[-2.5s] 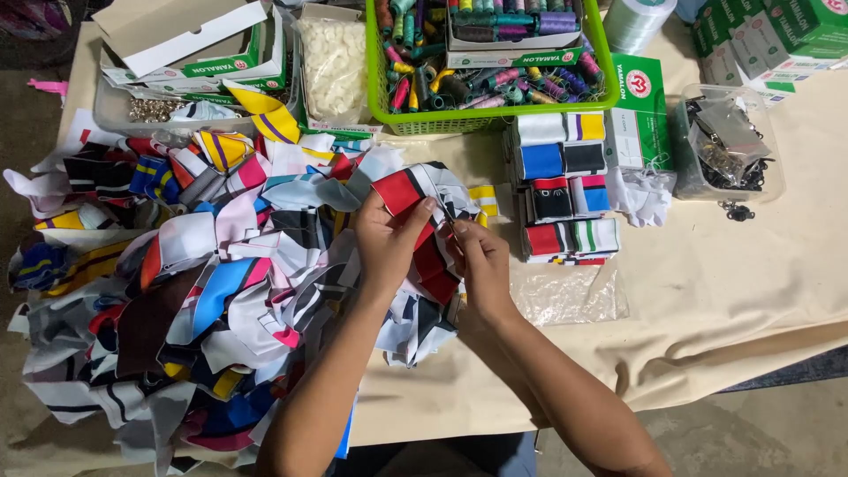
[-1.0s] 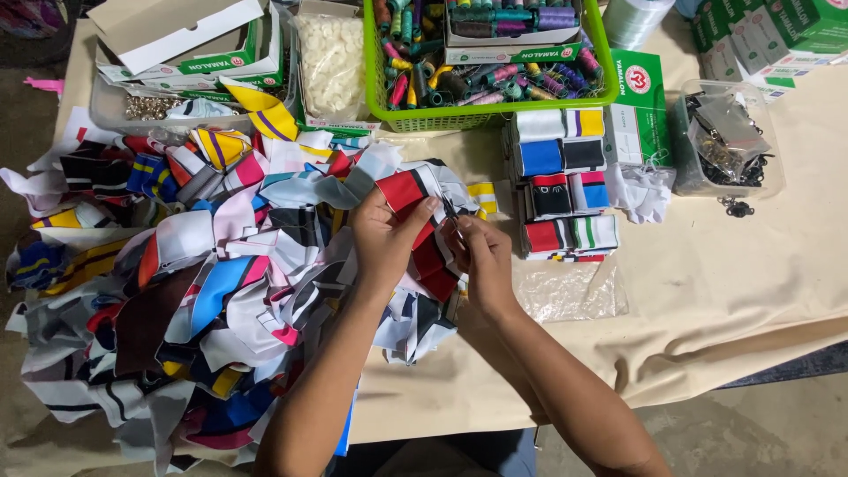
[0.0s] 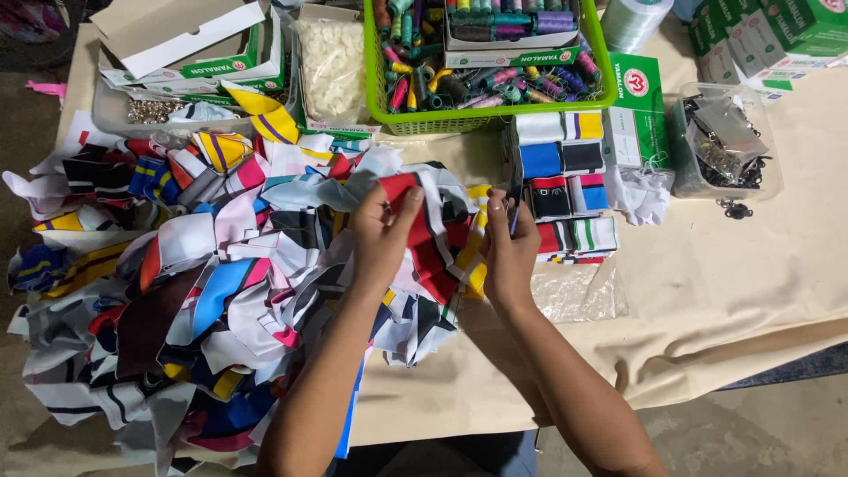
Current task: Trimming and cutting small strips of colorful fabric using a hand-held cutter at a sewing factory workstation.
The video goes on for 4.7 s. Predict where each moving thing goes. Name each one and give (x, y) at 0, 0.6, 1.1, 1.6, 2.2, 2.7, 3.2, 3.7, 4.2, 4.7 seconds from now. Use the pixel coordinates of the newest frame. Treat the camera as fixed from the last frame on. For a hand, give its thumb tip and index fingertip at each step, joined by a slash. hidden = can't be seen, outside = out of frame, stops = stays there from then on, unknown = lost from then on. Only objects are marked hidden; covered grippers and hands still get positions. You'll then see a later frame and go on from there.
red, black and white fabric strip: (427, 229) (432, 242) (432, 240) (423, 236) (432, 249) (429, 242) (429, 238) (419, 228) (400, 213) (408, 217)
thread snips: (513, 217) (475, 221) (474, 222) (456, 223) (480, 208) (479, 203) (480, 201) (475, 202) (442, 216) (441, 212)
left hand: (421, 195)/(419, 188) (434, 198)/(443, 200) (437, 203)/(443, 201) (417, 187)/(418, 188) (425, 197)/(417, 206) (445, 197)/(434, 208) (431, 200)/(427, 222) (411, 185)/(412, 197) (393, 178)/(383, 161) (413, 191)/(399, 169)
right hand: (493, 198)/(484, 207) (449, 214)/(457, 248) (450, 218)/(458, 249) (436, 229)/(447, 252) (454, 219)/(459, 238) (455, 215)/(458, 232) (456, 210)/(460, 232) (495, 195)/(457, 209) (461, 219)/(438, 217) (462, 215)/(436, 213)

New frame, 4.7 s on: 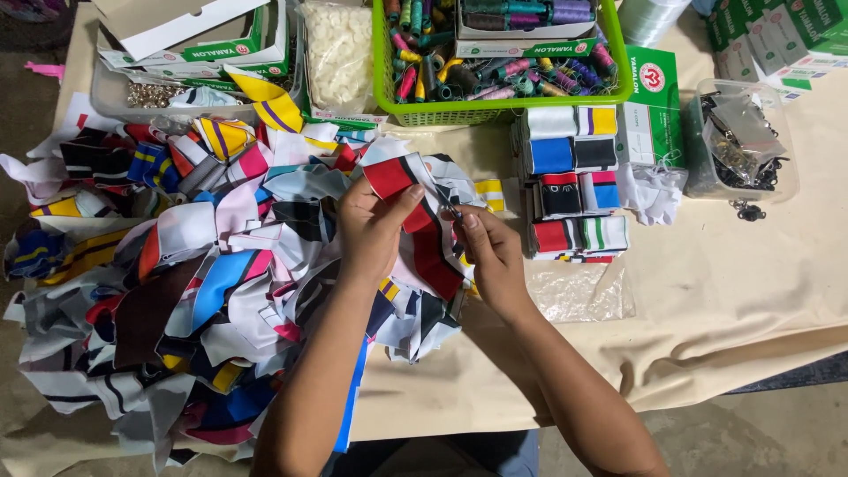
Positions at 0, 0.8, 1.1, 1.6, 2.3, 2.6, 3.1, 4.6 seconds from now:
thread snips: (452, 211) (462, 211) (461, 205) (445, 220) (484, 227) (464, 225) (458, 214) (461, 210)
left hand: (423, 188)/(409, 164) (452, 199)/(428, 171) (448, 195)/(430, 175) (400, 177)/(389, 164) (417, 182)/(375, 149) (415, 181)/(372, 148) (438, 195)/(403, 159) (448, 198)/(413, 160)
right hand: (474, 215)/(446, 211) (478, 213)/(454, 219) (480, 212)/(452, 221) (455, 211)/(441, 241) (501, 208)/(472, 220) (472, 213)/(450, 227) (473, 215)/(447, 237) (471, 209)/(446, 235)

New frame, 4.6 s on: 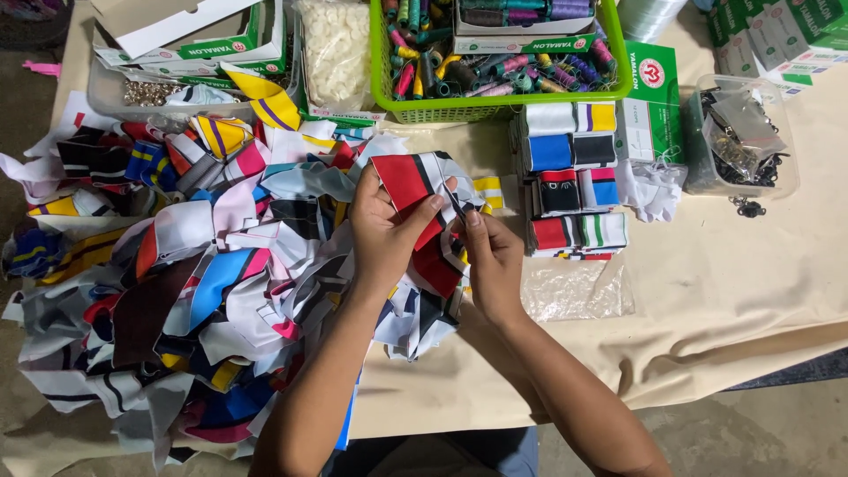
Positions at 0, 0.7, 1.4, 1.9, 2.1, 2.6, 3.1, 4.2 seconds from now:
thread snips: (458, 208) (467, 208) (464, 212) (465, 211) (467, 211) (469, 211) (450, 214) (491, 211)
left hand: (445, 196)/(410, 157) (448, 203)/(415, 164) (446, 199)/(411, 162) (450, 203)/(413, 164) (451, 207)/(416, 166) (451, 206)/(415, 163) (421, 184)/(399, 171) (435, 205)/(427, 211)
right hand: (468, 206)/(443, 233) (482, 212)/(459, 241) (480, 217)/(452, 241) (479, 212)/(452, 240) (480, 211)/(457, 244) (482, 211)/(463, 251) (471, 210)/(437, 234) (464, 211)/(461, 220)

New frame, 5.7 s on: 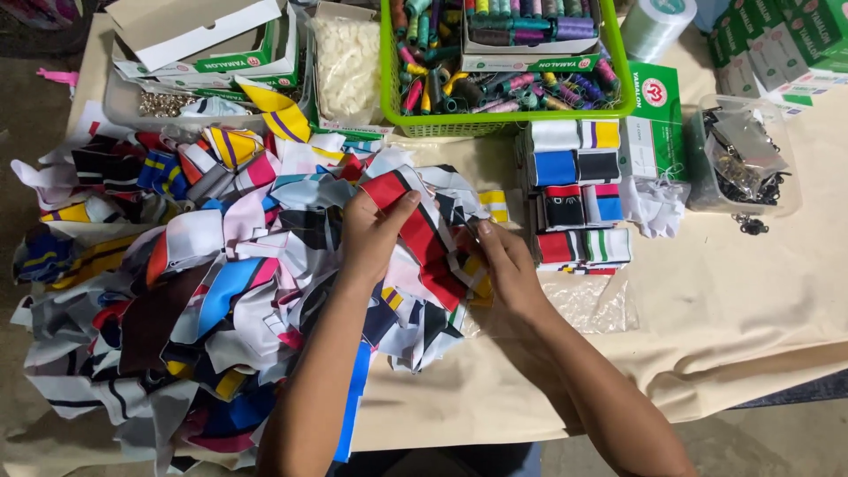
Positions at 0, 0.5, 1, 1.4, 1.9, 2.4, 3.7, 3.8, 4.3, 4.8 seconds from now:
red, black and white fabric strip: (420, 232) (427, 231) (437, 230) (439, 230) (440, 230) (443, 231) (444, 235) (444, 235) (445, 236) (433, 231)
thread snips: (470, 231) (465, 226) (470, 226) (473, 222) (475, 223) (477, 224) (478, 225) (479, 226) (480, 228) (489, 217)
left hand: (418, 195)/(408, 198) (440, 210)/(422, 194) (460, 221)/(447, 203) (463, 227)/(446, 201) (467, 228)/(448, 199) (467, 232)/(452, 200) (467, 236)/(456, 202) (469, 238)/(459, 205) (468, 238)/(456, 204) (459, 205)/(450, 187)
right hand: (480, 218)/(457, 241) (475, 227)/(448, 225) (480, 222)/(451, 234) (483, 222)/(457, 244) (486, 224)/(467, 256) (489, 222)/(470, 254) (490, 223)/(478, 259) (489, 219)/(474, 257) (493, 223)/(484, 258) (497, 221)/(475, 235)

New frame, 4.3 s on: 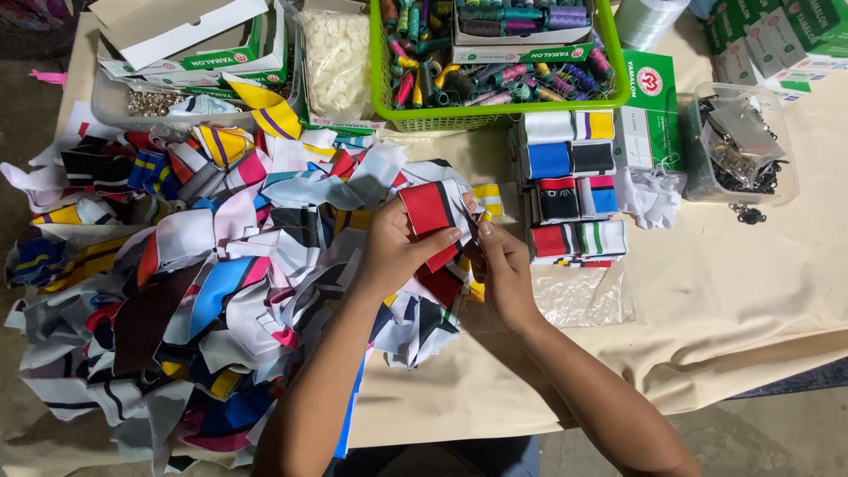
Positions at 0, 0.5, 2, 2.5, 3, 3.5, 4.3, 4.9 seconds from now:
red, black and white fabric strip: (437, 233) (425, 229) (326, 257) (397, 239) (422, 238) (428, 242) (416, 231) (432, 242)
thread snips: (473, 224) (482, 213) (444, 249) (670, 181) (567, 252) (523, 279) (468, 220) (485, 209)
left hand: (460, 235)/(448, 201) (450, 201)/(441, 183) (230, 169)/(244, 176) (401, 194)/(402, 199) (428, 207)/(422, 209) (439, 212)/(430, 211) (389, 176)/(390, 154) (434, 190)/(438, 217)
right hand: (485, 219)/(477, 254) (490, 217)/(468, 232) (454, 258)/(445, 244) (613, 182)/(619, 176) (563, 254)/(557, 232) (549, 272)/(541, 267) (438, 237)/(444, 237) (446, 227)/(453, 239)

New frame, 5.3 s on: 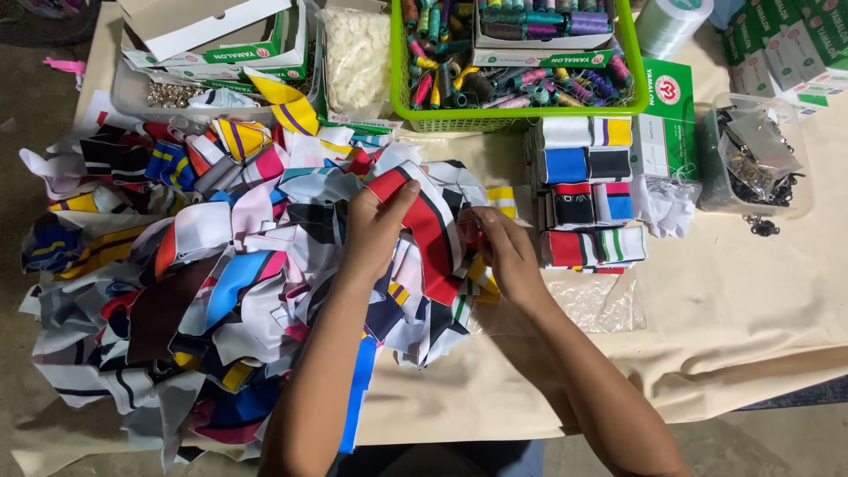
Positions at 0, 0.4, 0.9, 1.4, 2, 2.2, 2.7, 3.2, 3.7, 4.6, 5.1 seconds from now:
thread snips: (478, 233) (468, 221) (463, 215) (464, 216) (464, 215) (463, 215) (466, 216) (467, 217) stops
left hand: (414, 190)/(414, 188) (427, 197)/(415, 179) (440, 209)/(426, 186) (442, 207)/(429, 185) (447, 206)/(432, 183) (444, 207)/(430, 183) (445, 210)/(430, 187) (448, 216)/(435, 189) (435, 204)/(425, 188) (464, 215)/(451, 189) (458, 211)/(443, 191)
right hand: (492, 212)/(462, 217) (473, 218)/(453, 224) (477, 223)/(460, 249) (480, 217)/(471, 256) (476, 216)/(465, 251) (475, 217)/(464, 249) (480, 218)/(465, 246) (478, 219)/(462, 244) (480, 220)/(467, 253) stops

